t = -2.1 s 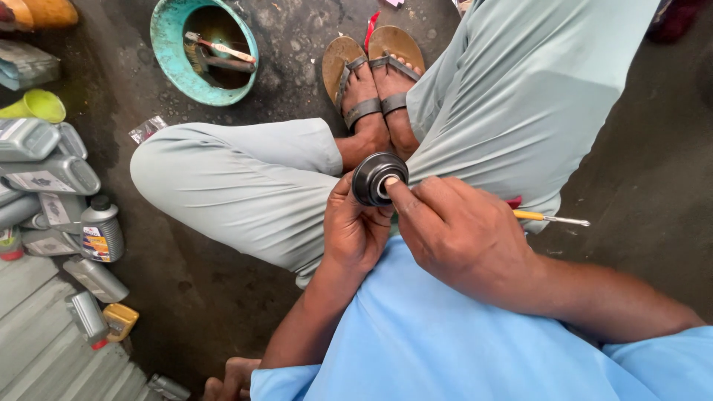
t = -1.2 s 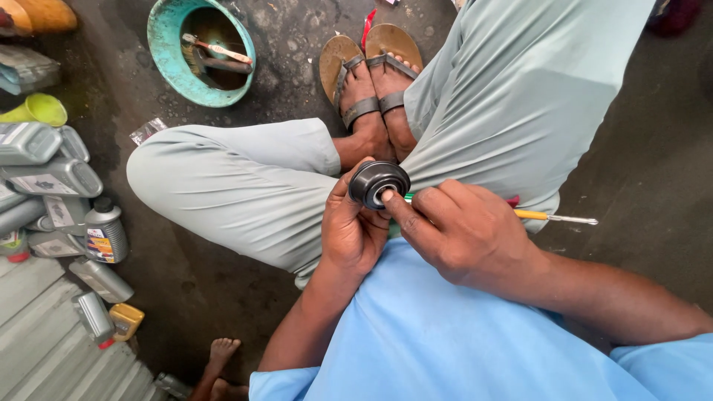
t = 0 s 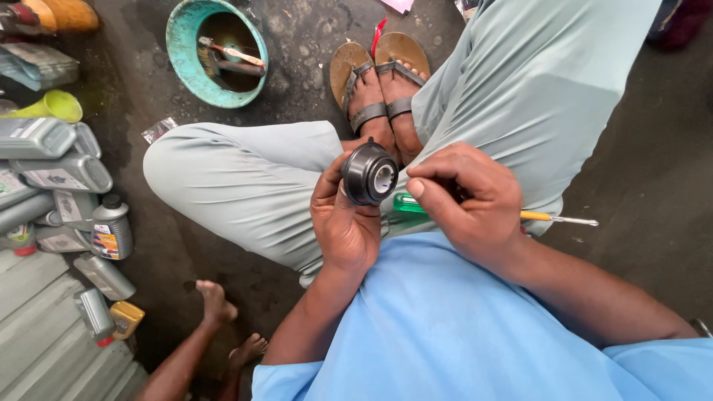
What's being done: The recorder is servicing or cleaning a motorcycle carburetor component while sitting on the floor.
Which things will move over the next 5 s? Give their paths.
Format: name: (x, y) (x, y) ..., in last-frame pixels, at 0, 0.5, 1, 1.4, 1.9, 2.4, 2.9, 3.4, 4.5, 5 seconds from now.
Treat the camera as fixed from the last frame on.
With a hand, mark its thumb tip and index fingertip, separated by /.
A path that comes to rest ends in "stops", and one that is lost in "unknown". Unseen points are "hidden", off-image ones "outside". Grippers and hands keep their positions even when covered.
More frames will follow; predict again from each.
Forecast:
black carburetor slide with diaphragm: (370, 175) (394, 189) (368, 180) (378, 184) (384, 181) (398, 179) (401, 179) (403, 181) stops
thin metal jet needle: hidden hidden (423, 185) (414, 193) (400, 197) hidden hidden hidden hidden hidden
left hand: (348, 183)/(351, 155) (390, 207)/(363, 179) (342, 180)/(361, 161) (355, 188)/(376, 163) (361, 183)/(380, 158) (373, 178)/(392, 171) (381, 179)/(398, 175) (378, 178)/(398, 172) (384, 177)/(406, 165) (383, 174)/(403, 150)
right hand: (416, 184)/(415, 174) (431, 160)/(396, 161) (453, 192)/(446, 187) (438, 220)/(430, 213) (449, 218)/(424, 205) (442, 197)/(409, 181) (440, 202)/(407, 186) (419, 205)/(417, 187) (422, 197)/(424, 185) (422, 197)/(418, 182)

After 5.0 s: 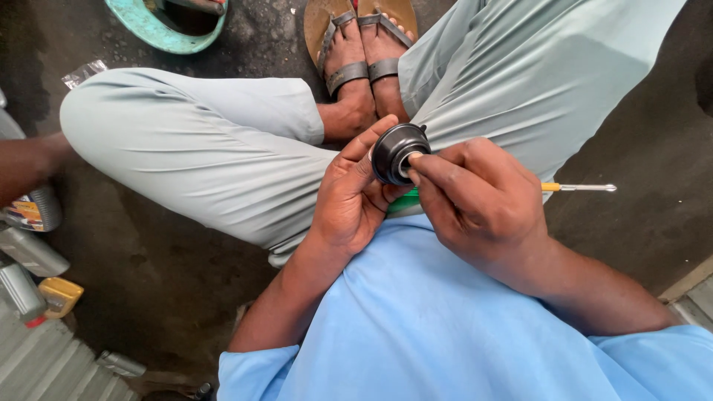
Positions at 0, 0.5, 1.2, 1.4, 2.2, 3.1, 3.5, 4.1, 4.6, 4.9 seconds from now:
black carburetor slide with diaphragm: (400, 155) (394, 155) (396, 154) (395, 152) (405, 148) (390, 140) (377, 144) (366, 76) outside outside
green and yellow screwdriver: (547, 187) (547, 187) (547, 187) (547, 187) (547, 187) (547, 187) (463, 195) outside outside outside
small orange needle retainer: hidden hidden (452, 170) (442, 172) (412, 160) hidden hidden hidden hidden hidden
left hand: (372, 148)/(394, 122) (370, 149)/(388, 114) (368, 151)/(388, 123) (369, 149)/(387, 120) (375, 144)/(395, 122) (358, 153)/(373, 111) (321, 141)/(367, 113) (336, 73)/(361, 53) outside outside
right hand: (421, 177)/(419, 160) (459, 192)/(459, 158) (473, 173)/(456, 150) (460, 179)/(448, 163) (429, 168)/(419, 164) (484, 179)/(472, 164) (489, 216)/(464, 169) outside outside outside

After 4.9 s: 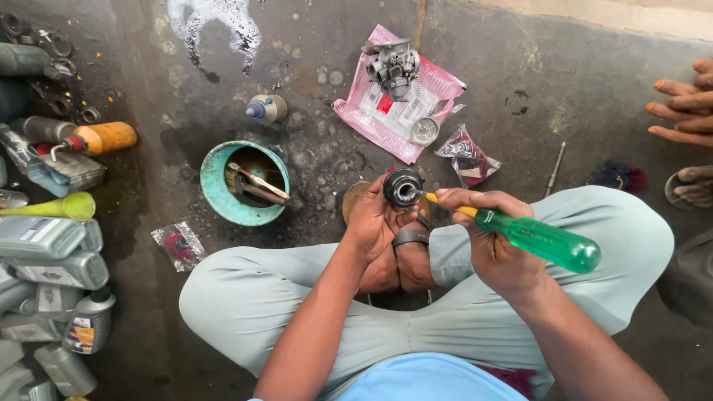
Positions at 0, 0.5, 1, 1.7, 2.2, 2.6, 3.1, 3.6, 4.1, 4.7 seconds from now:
green and yellow screwdriver: (474, 214) (457, 204) (449, 196) (455, 205) (455, 223) (456, 227) (457, 223) (452, 220) (446, 220) (455, 220)
right hand: (457, 213)/(467, 197) (443, 205)/(450, 188) (432, 203)/(451, 172) (428, 195)/(440, 187) (429, 213)/(436, 202) (430, 216)/(438, 206) (431, 211)/(439, 201) (425, 213)/(447, 191) (422, 211)/(443, 204) (424, 210)/(434, 201)

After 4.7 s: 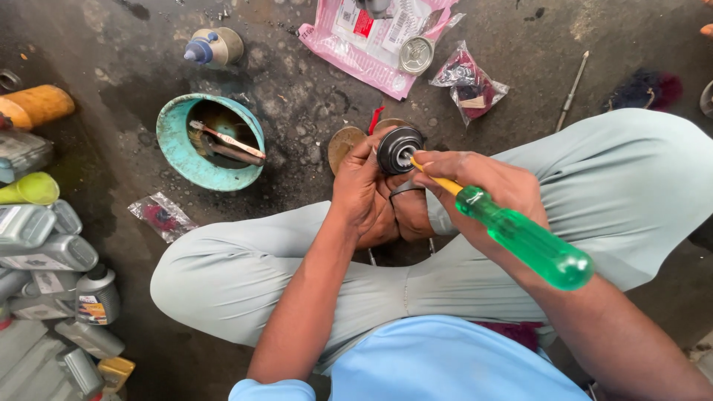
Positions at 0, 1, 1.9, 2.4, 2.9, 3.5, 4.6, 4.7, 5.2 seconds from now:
green and yellow screwdriver: (458, 190) (476, 196) (471, 206) (476, 195) (469, 201) (467, 198) (468, 191) (460, 198) (448, 202)
left hand: (377, 143)/(395, 131) (379, 145)/(398, 133) (389, 166)/(405, 140) (388, 164)/(404, 142) (389, 165)/(404, 144) (387, 164)/(400, 137) (381, 161)/(397, 139) (382, 161)/(397, 140) (393, 162)/(384, 128)
right hand: (418, 184)/(430, 173) (421, 184)/(432, 169) (422, 187)/(430, 176) (427, 186)/(446, 168) (424, 190)/(439, 181) (422, 186)/(450, 177) (452, 192)/(459, 172) (446, 195)/(451, 182) (423, 213)/(444, 187)

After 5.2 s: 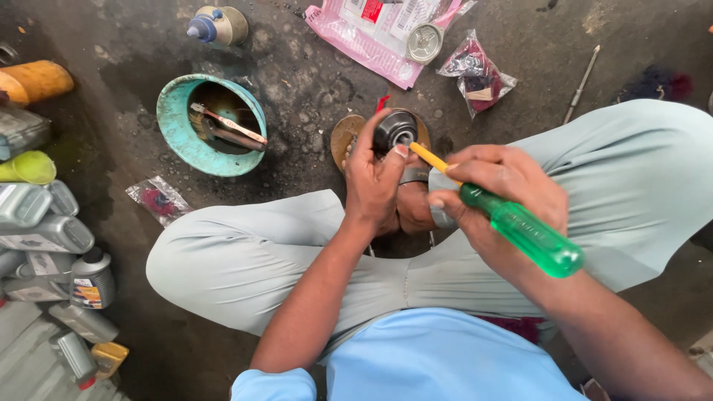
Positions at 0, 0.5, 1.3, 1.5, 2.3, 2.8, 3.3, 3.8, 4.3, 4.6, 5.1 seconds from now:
black carburetor slide with diaphragm: (396, 131) (361, 152) (376, 184) (377, 179) (378, 162) (400, 246) (414, 288) (407, 280) (405, 267) (406, 266) (398, 262)
green and yellow screwdriver: (460, 184) (447, 259) (446, 285) (447, 286) (463, 287) (556, 317) (614, 372) outside outside (510, 393) (487, 394)
thin metal jet needle: hidden (328, 113) (363, 147) hidden hidden hidden hidden hidden hidden hidden hidden
left hand: (401, 146)/(393, 112) (369, 174)/(339, 124) (376, 203)/(371, 155) (381, 199)/(372, 152) (363, 177)/(372, 149) (378, 259)/(404, 231) (393, 322)/(408, 252) (396, 314)/(399, 246) (393, 297)/(395, 240) (397, 291)/(397, 237) (384, 287)/(392, 239)
right hand: (433, 195)/(457, 167) (442, 305)/(440, 257) (467, 315)/(439, 274) (469, 310)/(439, 277) (486, 310)/(454, 258) (583, 348)/(562, 290) (584, 383)/(621, 370) outside (471, 380)/(512, 400) (468, 385)/(511, 385) (441, 370)/(471, 374)

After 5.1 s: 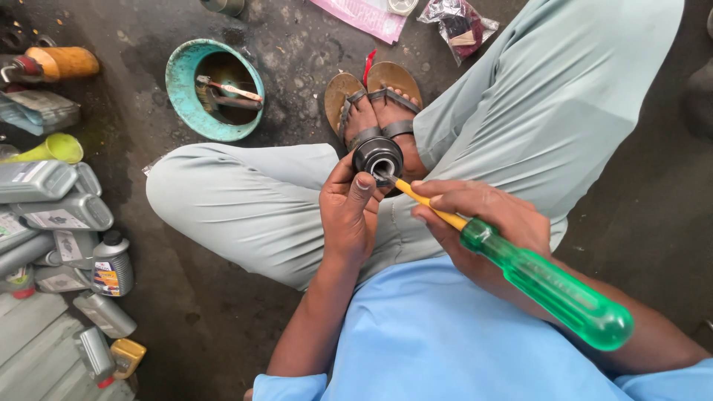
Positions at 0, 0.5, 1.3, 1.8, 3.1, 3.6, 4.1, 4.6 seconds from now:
black carburetor slide with diaphragm: (378, 160) (383, 162) (384, 164) (386, 164) (390, 168) (389, 171) stops
green and yellow screwdriver: (461, 225) (449, 233) (463, 232) (455, 233) (455, 220) (450, 203) (455, 211) (443, 213)
left hand: (363, 177)/(372, 148) (372, 177)/(373, 147) (372, 179)/(378, 150) (373, 178)/(378, 150) (379, 180)/(383, 156) (374, 182)/(383, 157) (372, 181)/(386, 160) (378, 185)/(390, 162)
right hand: (416, 217)/(440, 198) (413, 216)/(431, 208) (420, 222)/(435, 209) (411, 221)/(432, 205) (420, 222)/(453, 206) (414, 199)/(449, 184) (426, 216)/(454, 196) (449, 232)/(436, 198)

